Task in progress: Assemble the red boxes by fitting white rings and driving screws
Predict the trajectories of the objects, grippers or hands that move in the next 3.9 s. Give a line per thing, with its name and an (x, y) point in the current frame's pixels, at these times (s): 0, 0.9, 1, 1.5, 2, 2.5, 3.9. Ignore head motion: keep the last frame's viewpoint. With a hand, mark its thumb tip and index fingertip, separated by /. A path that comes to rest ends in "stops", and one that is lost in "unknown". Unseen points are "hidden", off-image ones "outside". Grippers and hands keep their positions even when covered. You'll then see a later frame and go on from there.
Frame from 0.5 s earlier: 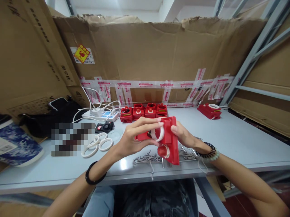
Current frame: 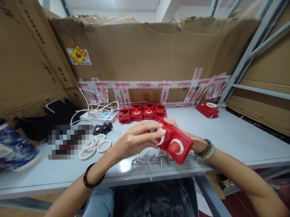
red box cover with yellow label: (164, 135) (160, 129) (159, 130) (160, 131) (160, 132) (161, 133) (163, 129)
white plastic ring: (159, 137) (152, 126) stops
left hand: (157, 142)/(168, 135) (152, 127)/(154, 121) (151, 125)/(153, 122) (154, 128)/(152, 119) (153, 128)/(151, 118) (154, 132)/(152, 119) (154, 136)/(155, 116)

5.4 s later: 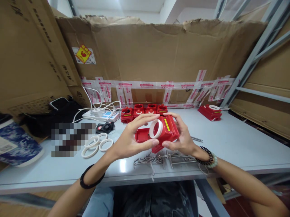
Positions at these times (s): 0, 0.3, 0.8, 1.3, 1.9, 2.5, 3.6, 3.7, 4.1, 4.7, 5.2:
red box cover with yellow label: (166, 132) (166, 138) (168, 141) (168, 139) (164, 139) (166, 140) (171, 147) (167, 141) (167, 147) (170, 136) (158, 125)
white plastic ring: (156, 129) (156, 133) (158, 131) (159, 130) (156, 129) (158, 131) (157, 137) (157, 131) (157, 135) (162, 124) (163, 118)
left hand: (156, 140)/(161, 117) (157, 145)/(165, 125) (159, 141)/(161, 118) (158, 138)/(162, 125) (156, 134)/(159, 117) (157, 142)/(163, 124) (147, 126)/(157, 121) (149, 126)/(153, 115) (162, 140)/(161, 127) (160, 138)/(163, 118) (154, 136)/(153, 113)
right hand: (161, 147)/(165, 115) (164, 145)/(162, 119) (170, 127)/(160, 124) (168, 125)/(160, 126) (164, 132)/(160, 121) (165, 128)/(159, 124) (163, 125)/(158, 139) (166, 122)/(160, 130) (164, 128)/(162, 132) (171, 115)/(162, 125) (161, 136)/(161, 115)

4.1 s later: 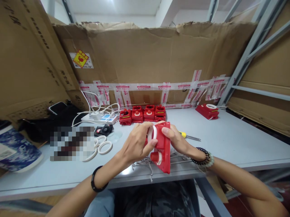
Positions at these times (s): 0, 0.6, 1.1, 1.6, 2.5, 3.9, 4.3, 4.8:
red box cover with yellow label: (163, 146) (166, 135) (155, 126) (161, 115) stops
white plastic ring: (153, 135) (158, 124) (160, 118) (168, 109) stops
black square module: (108, 130) (108, 130) (108, 130) (107, 127) (151, 129) stops
left hand: (157, 140)/(157, 127) (156, 138)/(158, 119) (151, 136)/(149, 114) (110, 127)/(107, 125) (153, 128)/(153, 129) (119, 137)/(116, 133) (116, 137)/(115, 132) (117, 139)/(115, 135)
right hand: (160, 128)/(159, 132) (166, 115)/(159, 125) (158, 136)/(157, 116) (163, 123)/(168, 109) (164, 121)/(171, 108) (162, 124)/(168, 109) stops

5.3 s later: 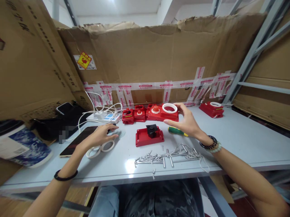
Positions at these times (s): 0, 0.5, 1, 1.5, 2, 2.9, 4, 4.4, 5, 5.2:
red box cover with yellow label: (163, 113) (165, 112) (164, 112) (164, 112) (153, 118) (149, 131) (150, 133) stops
white plastic ring: (169, 108) (172, 106) (171, 107) (171, 107) (160, 113) (152, 126) stops
clear glass disc: (113, 131) (151, 127) stops
green and yellow screwdriver: (182, 133) (182, 133) (182, 133) (182, 133) (182, 133) (182, 133) (182, 133) (182, 131) (181, 130) (186, 112)
left hand: (119, 135)/(119, 129) (154, 130)/(154, 123) (155, 131)/(154, 125) (155, 131)/(154, 125) (145, 123)/(142, 109) (151, 139)/(152, 122) (152, 142)/(154, 124) (157, 142)/(155, 124) (155, 143)/(153, 126) (155, 142)/(153, 127)
right hand: (164, 122)/(170, 106) (166, 120)/(173, 105) (165, 120)/(172, 105) (165, 120)/(172, 106) (157, 127)/(160, 111) (155, 139)/(151, 129) (157, 139)/(152, 131) (158, 142)/(152, 122) (174, 129)/(177, 127) (179, 106)/(186, 107)

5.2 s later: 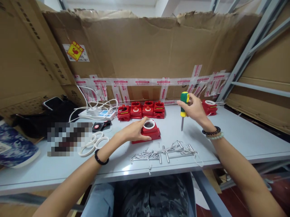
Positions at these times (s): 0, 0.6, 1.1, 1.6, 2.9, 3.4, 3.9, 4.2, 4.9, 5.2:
green and yellow screwdriver: (184, 108) (167, 123) (168, 120) (166, 108) (164, 111) (164, 111) (165, 109) (163, 109) (151, 107) (149, 107)
small silver screw: (159, 145) (159, 145) (160, 141) (150, 120) (150, 121) (151, 124) (151, 123) (151, 123) hidden hidden
right hand: (176, 103)/(183, 104) (164, 118)/(167, 120) (166, 113)/(169, 115) (166, 102)/(167, 104) (165, 106)/(166, 108) (164, 106)/(166, 108) (165, 102)/(167, 105) (162, 102)/(167, 105) (148, 99)/(144, 93) (143, 102)/(140, 95)

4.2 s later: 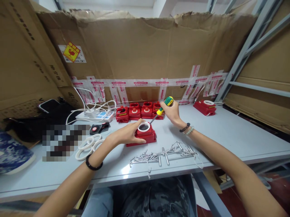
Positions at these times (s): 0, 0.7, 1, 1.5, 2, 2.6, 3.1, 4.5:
green and yellow screwdriver: (162, 110) (149, 108) (147, 109) (149, 110) stops
right hand: (161, 103)/(165, 106) (147, 100)/(142, 94) (141, 104)/(138, 96) (140, 102)/(142, 96) (143, 99)/(142, 95) (146, 103)/(141, 96) (143, 101)/(144, 97) (148, 108)/(141, 101)

